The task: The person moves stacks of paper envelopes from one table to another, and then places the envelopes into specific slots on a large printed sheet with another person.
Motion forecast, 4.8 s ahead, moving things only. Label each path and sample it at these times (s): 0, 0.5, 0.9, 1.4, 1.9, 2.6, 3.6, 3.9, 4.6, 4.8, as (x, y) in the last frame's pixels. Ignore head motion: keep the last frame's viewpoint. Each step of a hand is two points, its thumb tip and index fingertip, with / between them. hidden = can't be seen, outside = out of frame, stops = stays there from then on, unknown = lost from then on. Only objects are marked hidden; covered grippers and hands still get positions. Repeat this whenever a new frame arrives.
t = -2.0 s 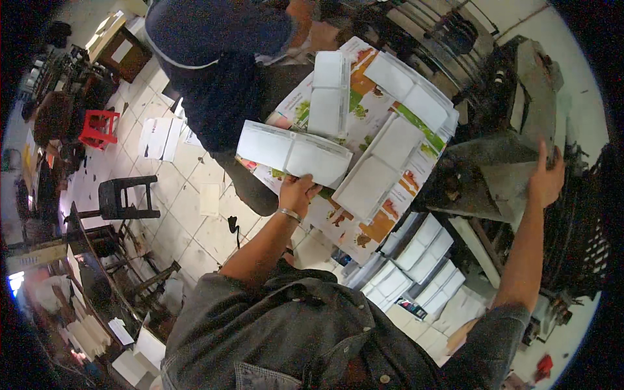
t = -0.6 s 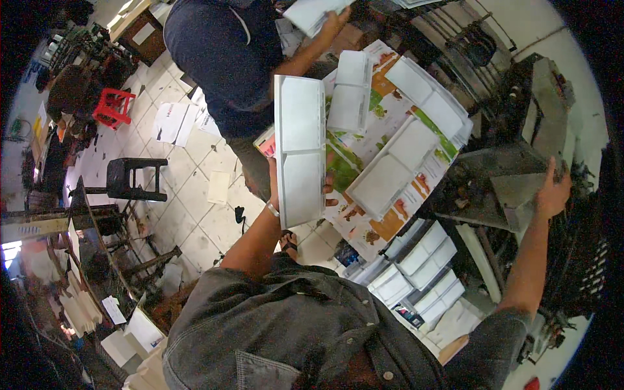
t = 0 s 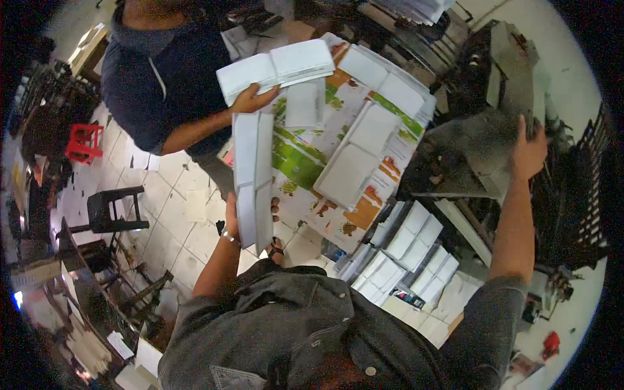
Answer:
folded white printed paper sheet: (253, 181) (253, 177) (263, 174) (264, 172) (266, 173) (266, 174) (266, 173) (267, 175) (263, 187) (259, 190)
left hand: (226, 190)/(267, 186) (220, 181)/(276, 176) (232, 180)/(276, 177) (236, 176)/(276, 175) (241, 176)/(275, 177) (241, 177)/(277, 179) (242, 176)/(278, 178) (244, 180)/(277, 178) (271, 203)/(274, 193) (271, 205)/(274, 195)

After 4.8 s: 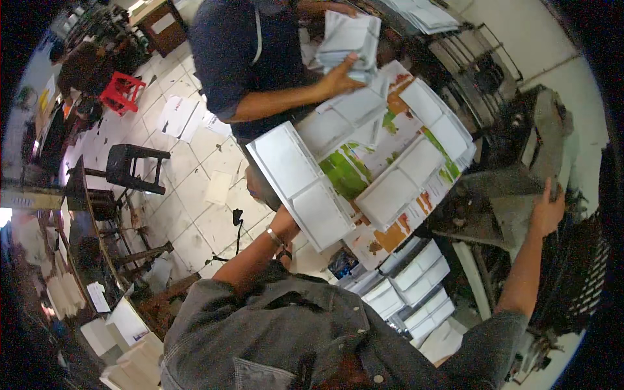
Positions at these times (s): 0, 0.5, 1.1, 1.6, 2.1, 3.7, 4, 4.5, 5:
folded white printed paper sheet: (301, 188) (308, 211) (345, 251) (341, 254) (365, 259) (302, 268) (298, 264) (288, 258) (284, 258)
left hand: (309, 206)/(313, 197) (312, 231)/(322, 224) (338, 269)/(356, 271) (329, 255)/(351, 260) (331, 260)/(346, 259) (297, 258)/(305, 237) (289, 262)/(293, 258) (261, 240)/(261, 237) (257, 241)/(260, 240)
right hand: (548, 180)/(560, 185) (464, 234)/(497, 211) (324, 298)/(347, 294) (335, 296)/(342, 295) (406, 298)/(402, 300) (316, 279)/(311, 271) (306, 279)/(305, 275) (340, 283)/(342, 279) (422, 234)/(474, 199)

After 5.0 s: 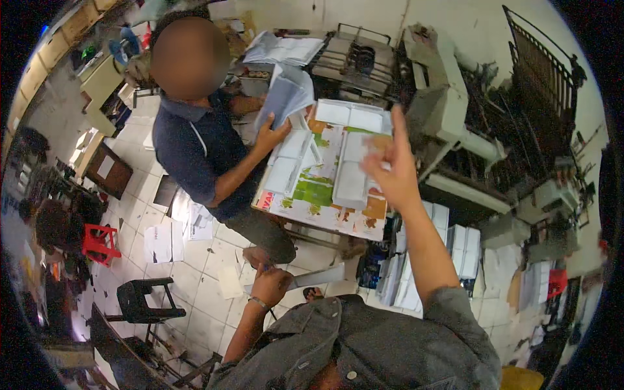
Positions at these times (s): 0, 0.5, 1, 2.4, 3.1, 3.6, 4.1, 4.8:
folded white printed paper sheet: (314, 278) (312, 287) (312, 281) (312, 276) (312, 275) (308, 272) (290, 272) (306, 256)
left hand: (286, 279)/(288, 277) (295, 284)/(297, 283) (304, 279)/(306, 277) (289, 275)/(289, 275) (289, 274)/(288, 273) (290, 274)/(289, 271) (266, 275)/(268, 272) (277, 260)/(278, 256)
right hand: (364, 161)/(375, 123) (312, 281)/(307, 263) (318, 278)/(321, 275) (337, 267)/(340, 263) (339, 268)/(340, 263) (326, 261)/(327, 256) (301, 247)/(294, 216) (338, 262)/(345, 238)

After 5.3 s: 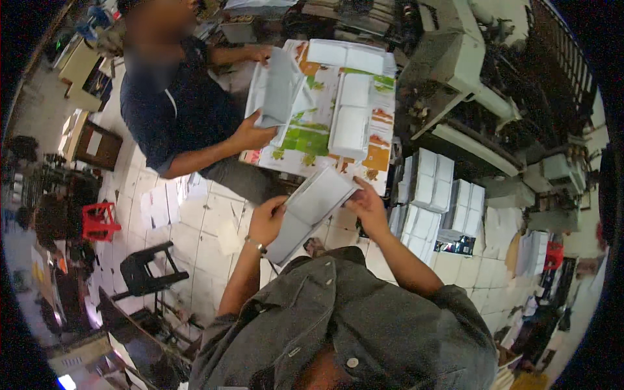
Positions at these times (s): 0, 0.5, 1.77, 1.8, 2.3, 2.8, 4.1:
folded white printed paper sheet: (307, 213) (321, 220) (374, 218) (372, 217) (385, 208) (432, 192) (425, 167)
left hand: (283, 206)/(284, 197) (303, 210)/(308, 204) (353, 221)/(353, 215) (352, 222)/(352, 217) (356, 202)/(357, 192) (349, 142)/(326, 126) (350, 155)/(339, 144)
right hand: (347, 205)/(354, 180) (356, 204)/(365, 175) (399, 218)/(393, 210) (398, 219)/(391, 209) (402, 211)/(406, 193) (450, 194)/(458, 180) (444, 163)/(451, 148)

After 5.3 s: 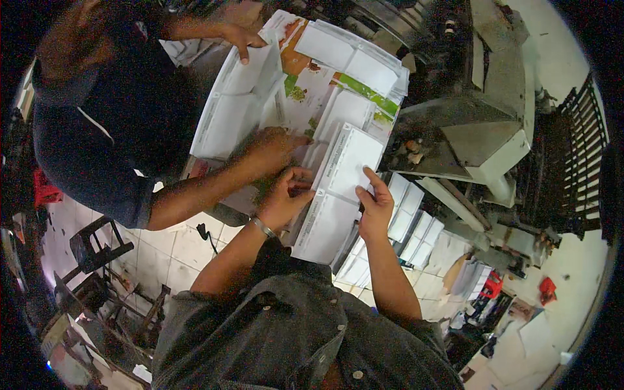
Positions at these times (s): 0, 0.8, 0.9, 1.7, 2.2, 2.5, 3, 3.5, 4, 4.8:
folded white printed paper sheet: (337, 195) (339, 204) (340, 201) (320, 193) (323, 193) (323, 194) (332, 195) (431, 160) (336, 153) (343, 157)
left hand: (313, 194)/(308, 172) (326, 191)/(329, 180) (323, 192)/(322, 180) (306, 184)/(300, 182) (308, 183)/(302, 180) (308, 182)/(302, 181) (304, 178)/(300, 182) (305, 179)/(303, 181) (298, 175)/(302, 177) (312, 183)/(310, 177)
right hand: (356, 191)/(366, 171) (365, 194)/(369, 172) (365, 194)/(368, 171) (338, 192)/(344, 172) (338, 191)/(345, 171) (339, 191)/(345, 170) (351, 188)/(357, 167) (462, 193)/(461, 192) (357, 183)/(349, 177) (359, 190)/(354, 178)

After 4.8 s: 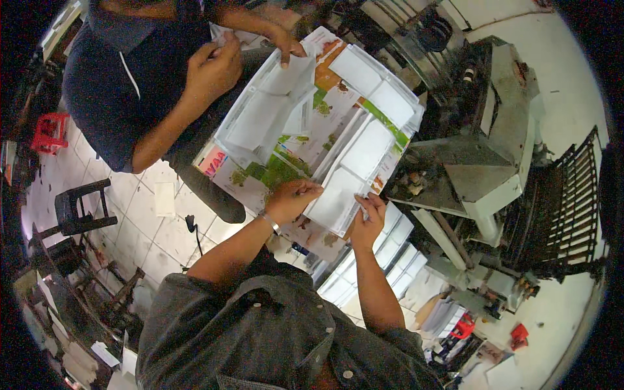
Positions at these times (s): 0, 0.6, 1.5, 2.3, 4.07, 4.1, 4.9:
folded white printed paper sheet: (352, 175) (352, 172) (445, 241) (397, 269) (392, 257) (392, 257) (392, 265)
left hand: (321, 193)/(318, 188) (314, 180)/(315, 184) (319, 176)/(320, 182) (357, 267)/(372, 230) (343, 251)/(348, 230) (344, 251)/(349, 225) (433, 53)/(405, 5)
right hand: (360, 210)/(358, 197) (366, 207)/(364, 194) (458, 257)/(459, 255) (418, 273)/(422, 273) (379, 282)/(397, 274) (379, 283)/(397, 275) (379, 289)/(395, 283)

